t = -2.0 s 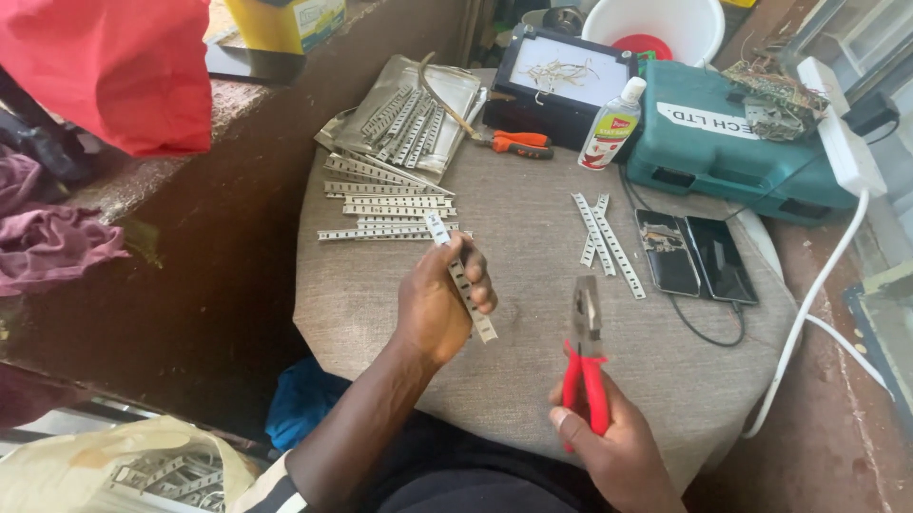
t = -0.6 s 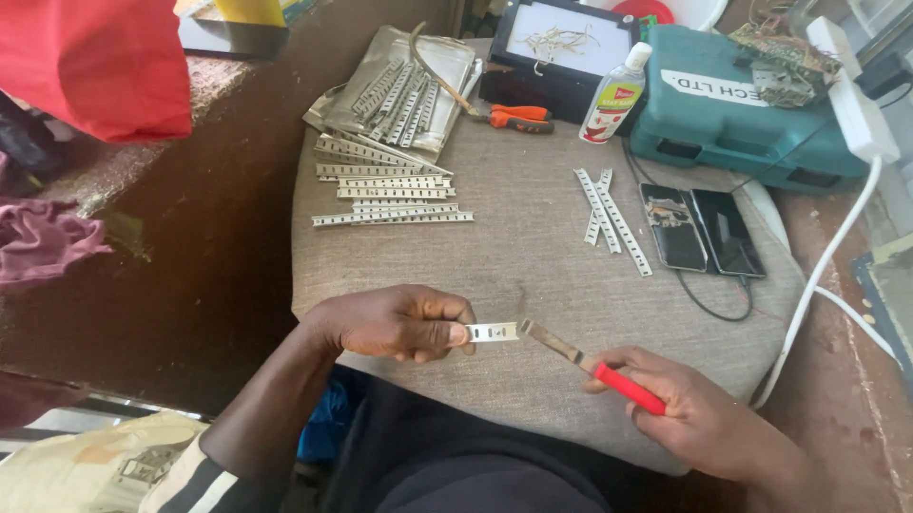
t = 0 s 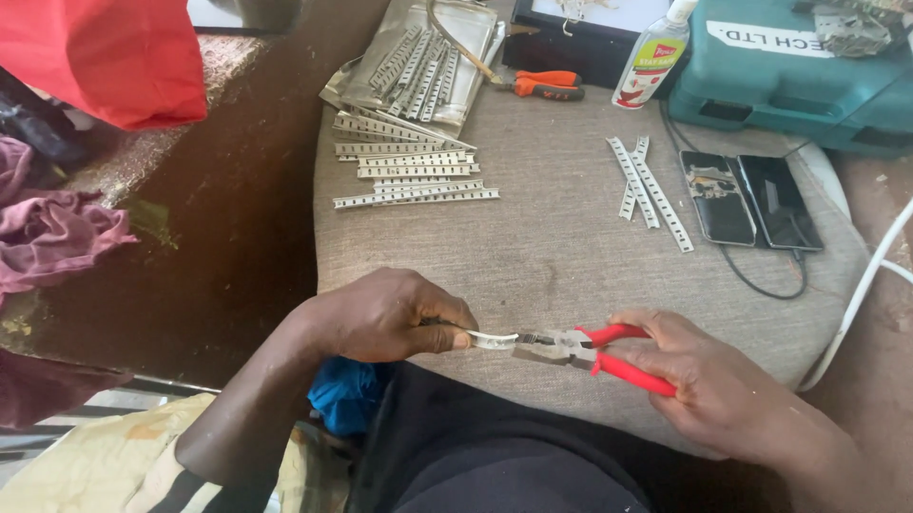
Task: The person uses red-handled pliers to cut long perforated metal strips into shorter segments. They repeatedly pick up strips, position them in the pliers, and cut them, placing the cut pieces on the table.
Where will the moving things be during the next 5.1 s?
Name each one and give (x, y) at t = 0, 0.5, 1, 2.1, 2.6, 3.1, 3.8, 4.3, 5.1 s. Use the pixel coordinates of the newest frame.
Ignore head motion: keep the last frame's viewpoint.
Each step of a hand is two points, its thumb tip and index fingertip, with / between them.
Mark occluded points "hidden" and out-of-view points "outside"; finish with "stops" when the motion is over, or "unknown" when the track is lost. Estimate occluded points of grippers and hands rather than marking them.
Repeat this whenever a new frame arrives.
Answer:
red-handled pliers: (592, 351) (578, 358) (578, 355) (587, 306) stops
perforated metal strip: (439, 328) (439, 341) (444, 341) (465, 292) (462, 298) stops
left hand: (465, 347)/(484, 344) (471, 360)/(475, 357) (476, 361)/(482, 357) (519, 329)/(474, 307) (518, 323)/(472, 310) (509, 329)/(463, 300) (508, 332)/(463, 307) (513, 336)/(460, 318) (517, 326)/(465, 312)
right hand: (639, 377)/(583, 365) (617, 371)/(579, 352) (638, 366)/(583, 348) (602, 311)/(616, 277) (621, 315)/(623, 290) (652, 322)/(616, 262) (635, 309)/(611, 281) (632, 311)/(600, 275) (625, 308)/(615, 291)

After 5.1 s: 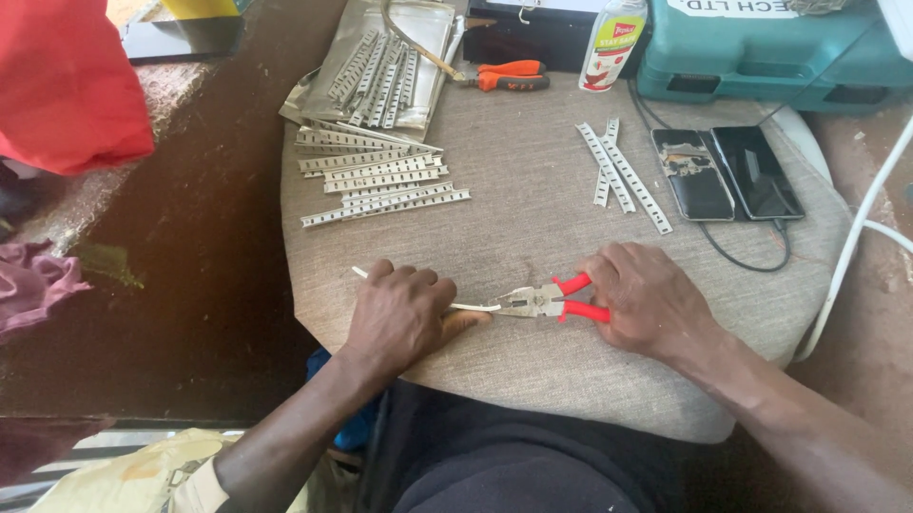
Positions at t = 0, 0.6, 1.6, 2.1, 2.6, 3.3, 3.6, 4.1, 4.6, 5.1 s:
red-handled pliers: (561, 299) (565, 308) (559, 302) (565, 303) (572, 294) (590, 295) (635, 267) (582, 335) (601, 347) (592, 343)
perforated metal strip: (425, 298) (426, 296) (418, 294) (423, 292) (428, 298) (444, 305) (449, 283) (452, 250) (457, 262) (475, 280)
left hand: (485, 321)/(435, 311) (487, 315)/(438, 308) (479, 308)/(430, 304) (486, 308)/(437, 304) (474, 310)/(456, 302) (496, 319)/(500, 298) (472, 274)/(460, 301) (404, 211)/(418, 198) (411, 225)/(424, 213) (433, 249)/(446, 234)
right hand: (595, 291)/(583, 275) (608, 315)/(604, 311) (604, 304)/(586, 285) (603, 312)/(595, 299) (627, 294)/(598, 248) (648, 289)/(619, 245) (684, 279)/(689, 198) (579, 365)/(575, 316) (600, 384)/(608, 310) (595, 378)/(599, 305)

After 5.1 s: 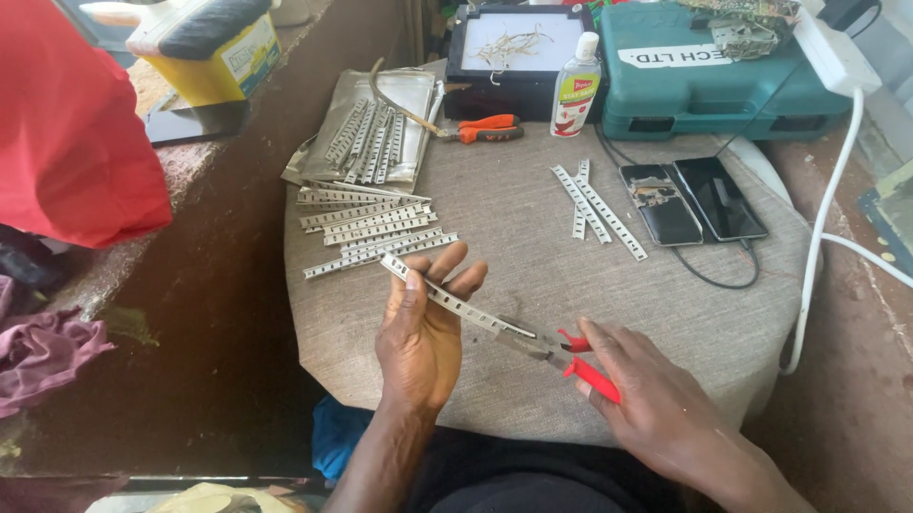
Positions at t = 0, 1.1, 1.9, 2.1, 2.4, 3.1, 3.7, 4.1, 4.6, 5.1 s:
red-handled pliers: (573, 358) (584, 326) (574, 323) (574, 328) (576, 333) (569, 326) stops
perforated metal strip: (455, 304) (465, 325) (459, 321) (459, 321) (460, 322) (454, 330) (449, 335) (446, 336) stops
left hand: (415, 278)/(426, 264) (449, 328)/(447, 314) (447, 329)/(431, 323) (446, 325)/(432, 317) (448, 326)/(429, 324) (455, 337)/(448, 327) (452, 342)/(439, 335) (450, 344)/(436, 337) (449, 344)/(431, 339) (453, 347)/(427, 342)
right hand: (580, 391)/(577, 321) (612, 335)/(600, 296) (586, 326)/(601, 317) (588, 331)/(600, 321) (581, 342)/(606, 321) (597, 323)/(586, 295) (600, 329)/(580, 276) (595, 324)/(586, 275) (595, 319)/(592, 282) (579, 322)/(584, 301)

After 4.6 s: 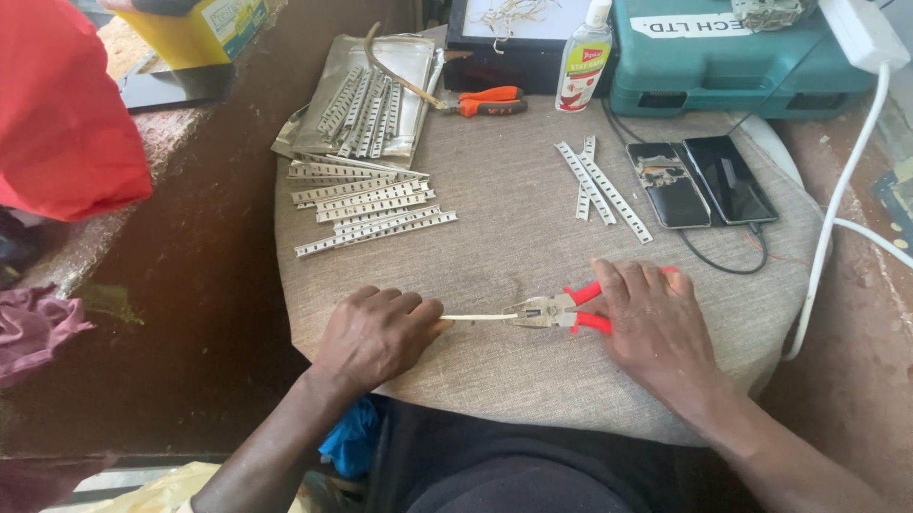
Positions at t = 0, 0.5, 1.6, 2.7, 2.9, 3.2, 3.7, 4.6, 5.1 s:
red-handled pliers: (576, 309) (572, 313) (571, 315) (582, 311) (586, 313) (591, 315) (597, 320) (583, 328) (571, 331)
perforated metal strip: (439, 318) (436, 322) (436, 319) (447, 313) (449, 308) (454, 307) (458, 302) (446, 295) (433, 297)
left hand: (446, 328)/(427, 322) (450, 330)/(423, 325) (448, 327)/(419, 328) (427, 323)/(419, 307) (426, 315)/(401, 298) (426, 312)/(406, 301) (431, 308)/(406, 304) (353, 284)/(405, 256) (321, 278)/(393, 282)
right hand: (597, 304)/(595, 265) (580, 307)/(586, 285) (584, 316)/(601, 314) (595, 310)/(608, 294) (599, 312)/(613, 301) (591, 321)/(630, 312) (598, 332)/(635, 324) (602, 346)/(615, 337) (585, 339)/(603, 340)

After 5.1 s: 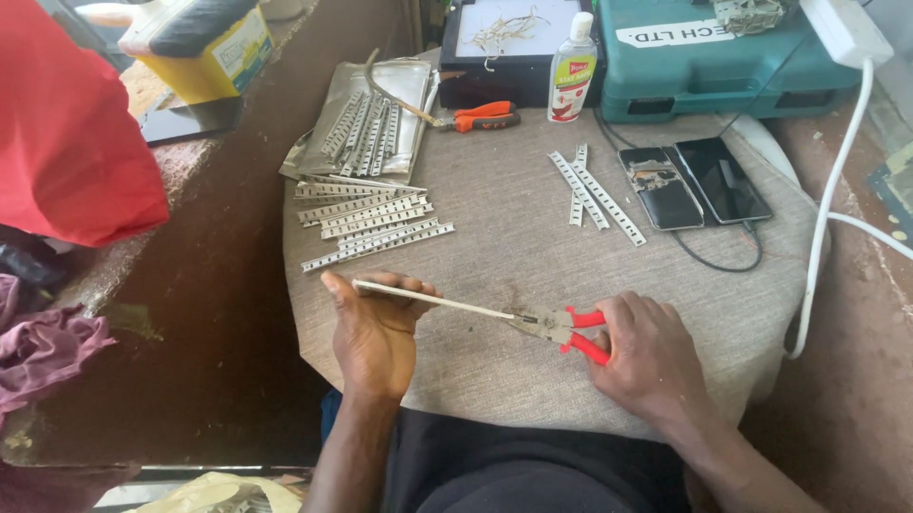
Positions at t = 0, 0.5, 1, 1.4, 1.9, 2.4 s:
red-handled pliers: (573, 329) (568, 334) (561, 334) (545, 332) (558, 318) (561, 319)
perforated metal strip: (434, 299) (432, 308) (423, 301) (406, 305) (357, 311) (399, 278)
left hand: (325, 283)/(393, 284) (319, 290)/(385, 284) (312, 271)/(373, 300) (285, 269)/(344, 315) (236, 298)/(303, 312) (322, 264)/(300, 237)
right hand: (587, 337)/(606, 337) (596, 341)/(591, 325) (581, 342)/(584, 330) (545, 341)/(561, 325) (561, 333)/(579, 283) (570, 324)/(577, 285)

